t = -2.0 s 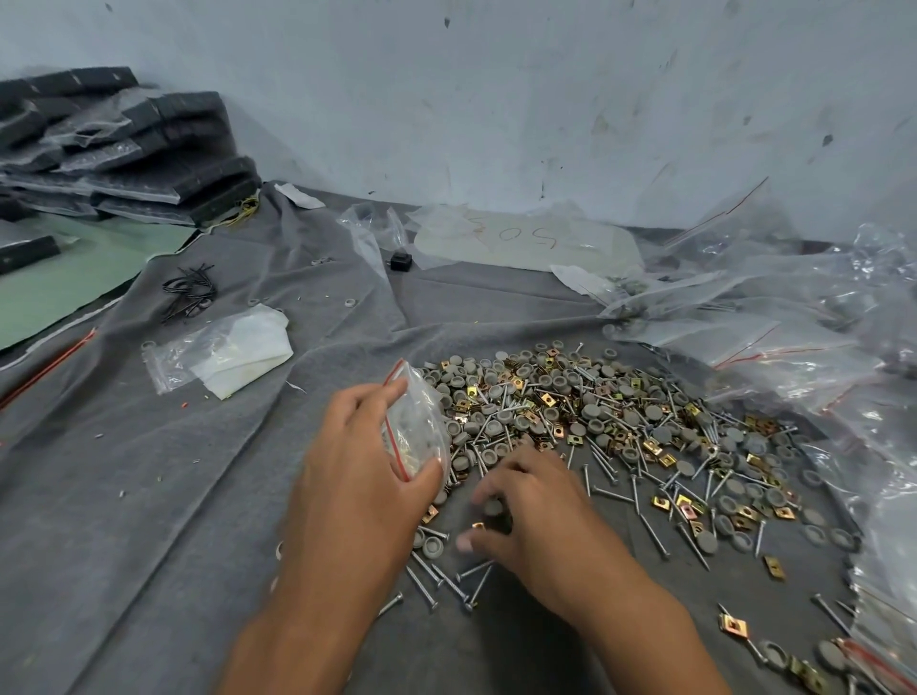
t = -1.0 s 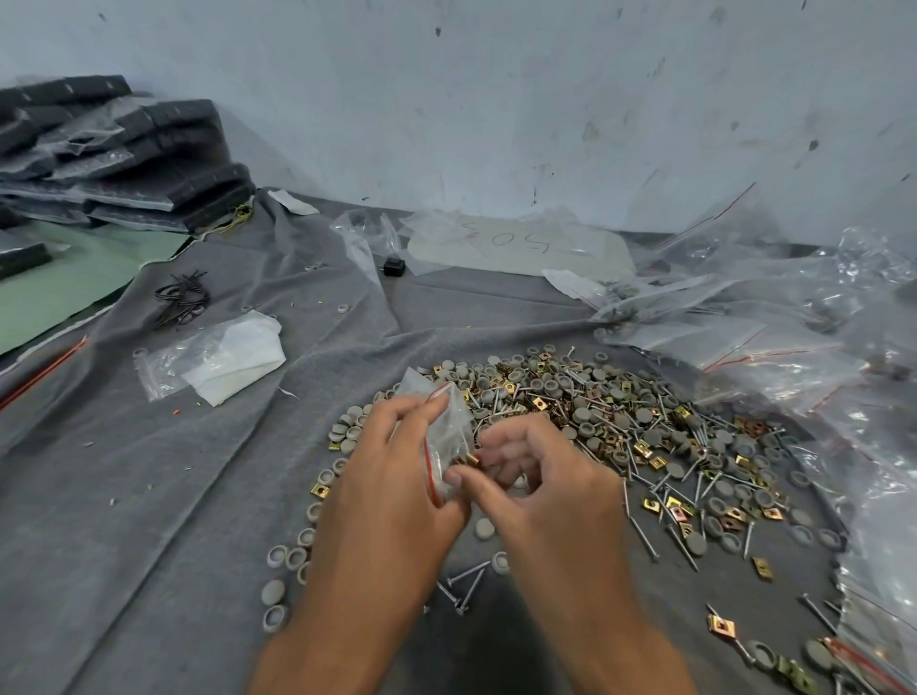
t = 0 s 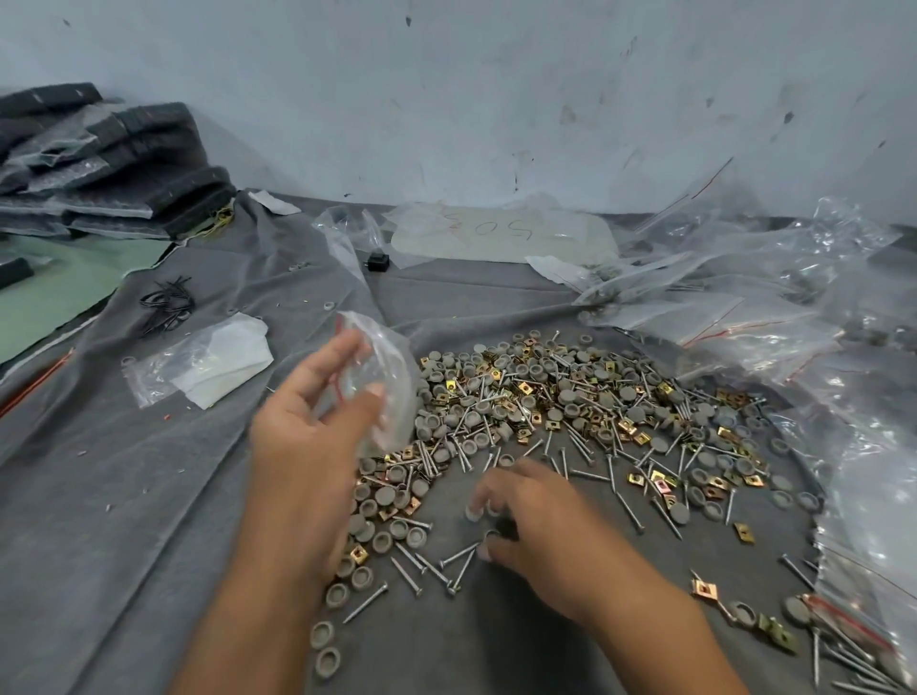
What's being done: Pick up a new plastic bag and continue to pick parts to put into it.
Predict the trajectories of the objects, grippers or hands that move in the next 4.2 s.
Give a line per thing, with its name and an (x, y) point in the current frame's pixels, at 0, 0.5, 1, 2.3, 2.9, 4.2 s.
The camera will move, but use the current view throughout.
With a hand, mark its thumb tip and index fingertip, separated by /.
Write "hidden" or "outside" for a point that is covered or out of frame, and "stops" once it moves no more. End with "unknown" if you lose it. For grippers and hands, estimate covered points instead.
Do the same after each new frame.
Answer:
clear zip bag with red seal: (380, 380) (374, 396) (369, 413) (416, 415) (379, 406) (443, 455)
right hand: (476, 540)/(473, 507) (468, 514)/(470, 510) (493, 485)/(487, 502) (492, 516)/(484, 495) (411, 539)/(381, 509) (441, 465)/(437, 427)

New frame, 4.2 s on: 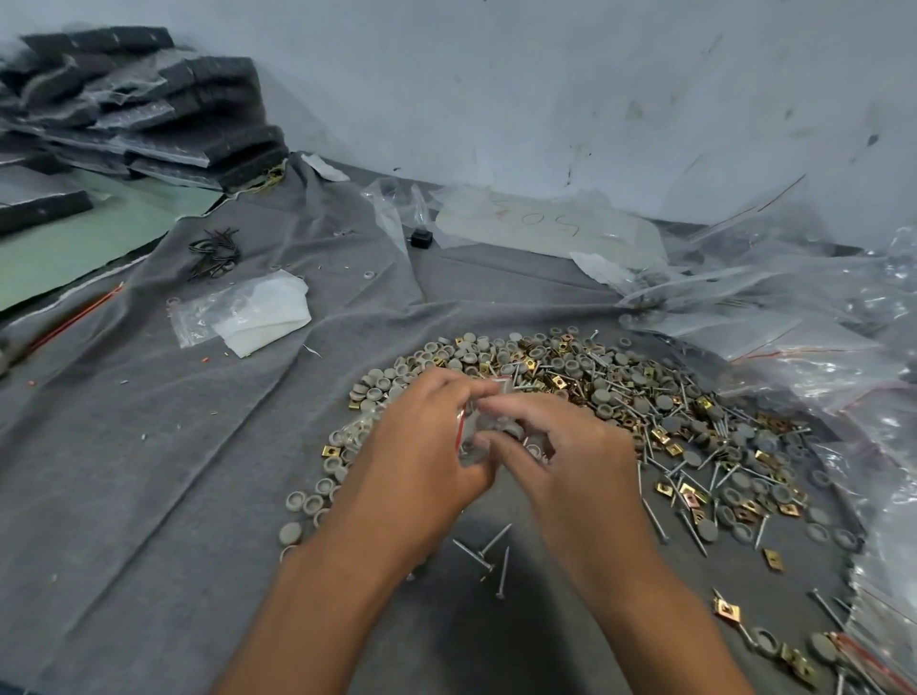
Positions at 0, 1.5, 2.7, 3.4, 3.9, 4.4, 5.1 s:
clear zip bag with red seal: (477, 433) (550, 437) (668, 461) (697, 438) (687, 461) (696, 486) (704, 499)
left hand: (488, 446)/(504, 379) (556, 466)/(605, 392) (609, 399)/(542, 368) (649, 386)/(597, 336) (660, 392)/(620, 357) (705, 426)/(649, 358) (717, 432)/(665, 364)
right hand: (477, 442)/(478, 404) (643, 423)/(589, 390) (752, 410)/(786, 387) (784, 390)/(759, 375) (761, 405)/(737, 393) (749, 417)/(729, 403) (728, 431)/(766, 400)

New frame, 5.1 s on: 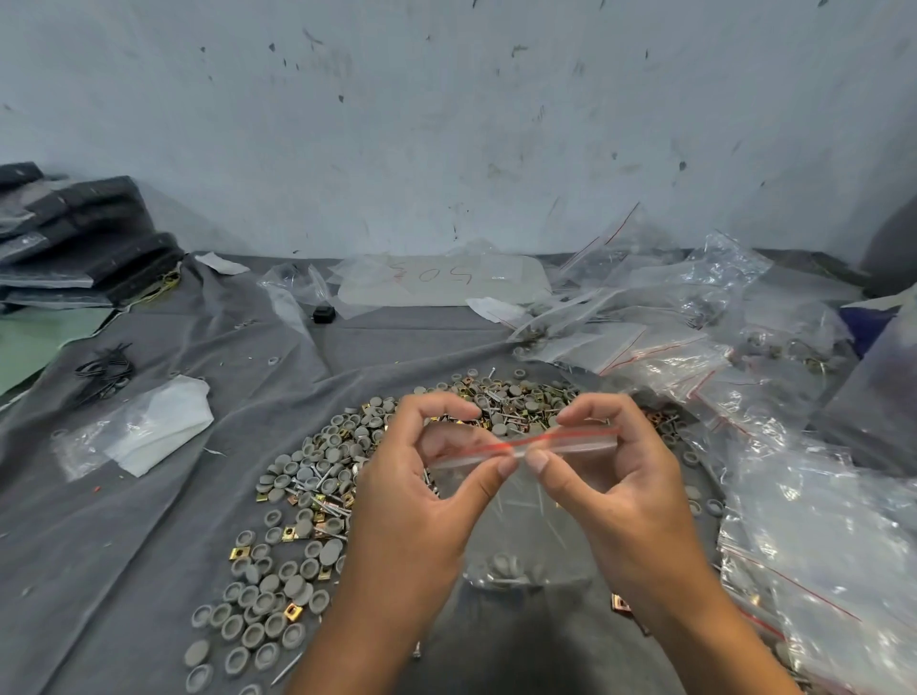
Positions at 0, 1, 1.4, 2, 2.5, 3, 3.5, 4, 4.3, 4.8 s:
clear zip bag with red seal: (523, 516) (543, 491) (541, 488) (541, 502) (539, 507) stops
left hand: (523, 456)/(478, 408) (470, 455)/(438, 405) (474, 450)/(436, 427) (516, 467)/(477, 420) (523, 474)/(482, 419) (525, 470)/(491, 420) (528, 469)/(491, 428) (522, 470)/(475, 458) (523, 475)/(472, 460) (512, 474)/(455, 452)
right hand: (530, 453)/(557, 420) (597, 432)/(611, 404) (587, 435)/(612, 406) (558, 447)/(584, 410) (545, 457)/(567, 401) (536, 468)/(561, 395) (538, 464)/(563, 403) (531, 470)/(560, 398) (527, 479)/(558, 402) (544, 474)/(571, 404)

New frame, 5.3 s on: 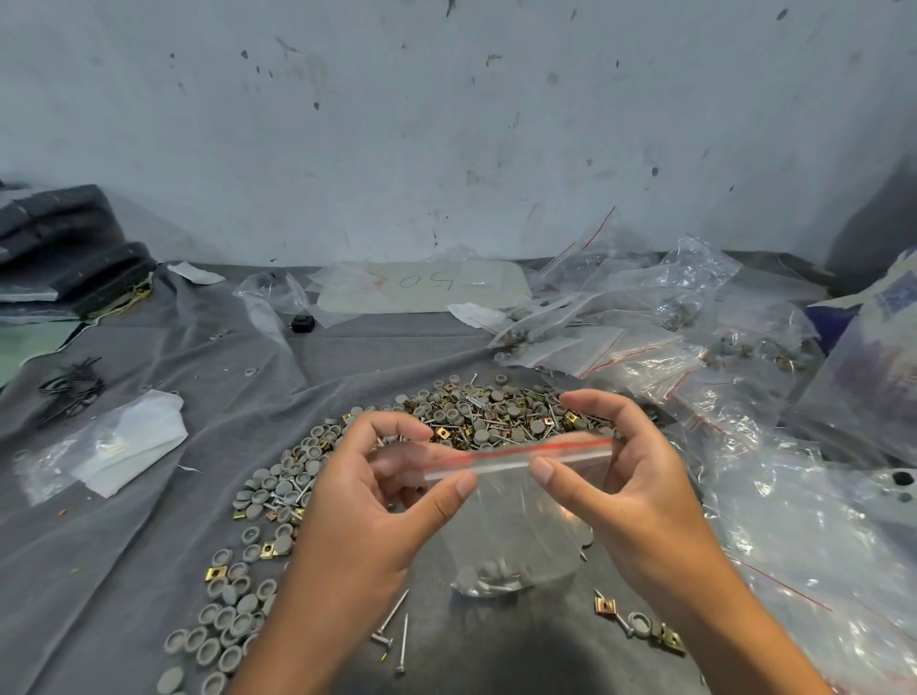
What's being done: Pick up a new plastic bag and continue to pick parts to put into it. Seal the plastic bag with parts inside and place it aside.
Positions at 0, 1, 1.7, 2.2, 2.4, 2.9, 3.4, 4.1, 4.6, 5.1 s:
clear zip bag with red seal: (513, 519) (510, 516) (492, 527) (424, 275) (474, 326) (490, 343) stops
clear zip bag with red seal: hidden hidden hidden hidden hidden (819, 604) (574, 432) (482, 465) (469, 490) (432, 479)
left hand: (477, 488)/(433, 439) (458, 477)/(414, 459) (473, 484)/(429, 459) (388, 412)/(337, 380) (400, 411)/(353, 382) (412, 432)/(381, 391) (534, 479)/(534, 470) (467, 471)/(463, 473) (505, 503)/(488, 509) (402, 490)/(427, 472)
right hand: (529, 469)/(559, 397) (541, 488)/(585, 431) (506, 509)/(504, 425) (463, 224)/(471, 207) (512, 327)/(519, 329) (764, 582)/(772, 539) (599, 447)/(564, 469) (483, 496)/(502, 489) (485, 479)/(481, 493) (579, 509)/(585, 504)

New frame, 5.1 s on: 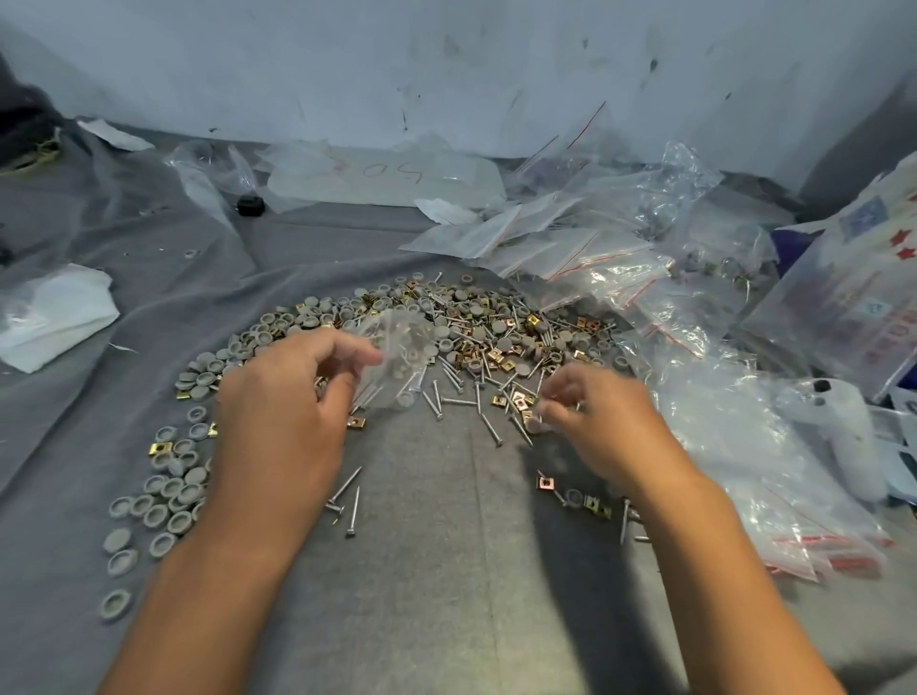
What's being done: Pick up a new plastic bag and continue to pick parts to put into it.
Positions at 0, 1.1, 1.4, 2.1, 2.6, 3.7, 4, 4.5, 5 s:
clear zip bag with red seal: (387, 358) (441, 395) (436, 409) (408, 363) (422, 391) (415, 377) (421, 385) (433, 394) (446, 410)
left hand: (355, 369)/(381, 350) (476, 414)/(455, 349) (472, 417)/(465, 363) (441, 376)/(414, 321) (459, 403)/(433, 339) (448, 391)/(419, 325) (458, 397)/(432, 327) (461, 410)/(440, 341) (479, 420)/(470, 363)
right hand: (532, 400)/(537, 396) (482, 367)/(491, 348) (456, 394)/(452, 378) (543, 402)/(540, 388) (552, 387)/(548, 375) (551, 383)/(550, 366) (557, 376)/(555, 369) (551, 359)/(544, 344) (454, 396)/(453, 368)

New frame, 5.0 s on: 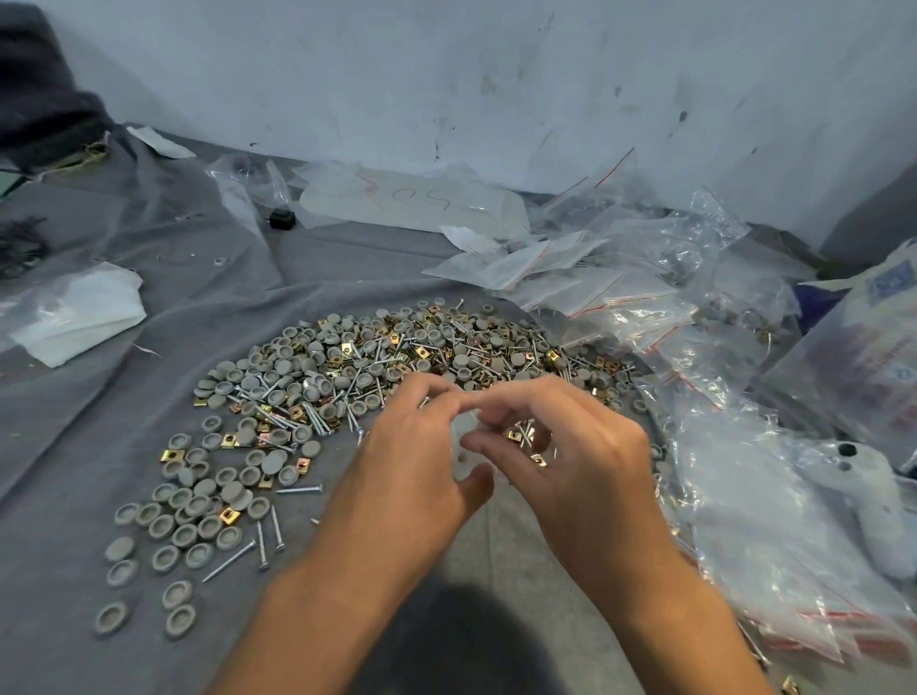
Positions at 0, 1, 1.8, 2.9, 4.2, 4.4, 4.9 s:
clear zip bag with red seal: (466, 444) (345, 375) (373, 381) (420, 429) (425, 429) (421, 432) (419, 423)
left hand: (498, 458)/(494, 398) (373, 366)/(355, 335) (394, 376)/(376, 335) (448, 432)/(442, 378) (449, 440)/(436, 377) (450, 436)/(440, 382) (444, 435)/(429, 371)
right hand: (477, 432)/(480, 405) (455, 387)/(462, 359) (489, 410)/(488, 407) (433, 437)/(410, 402) (444, 413)/(431, 407) (436, 433)/(416, 401) (438, 433)/(456, 423)

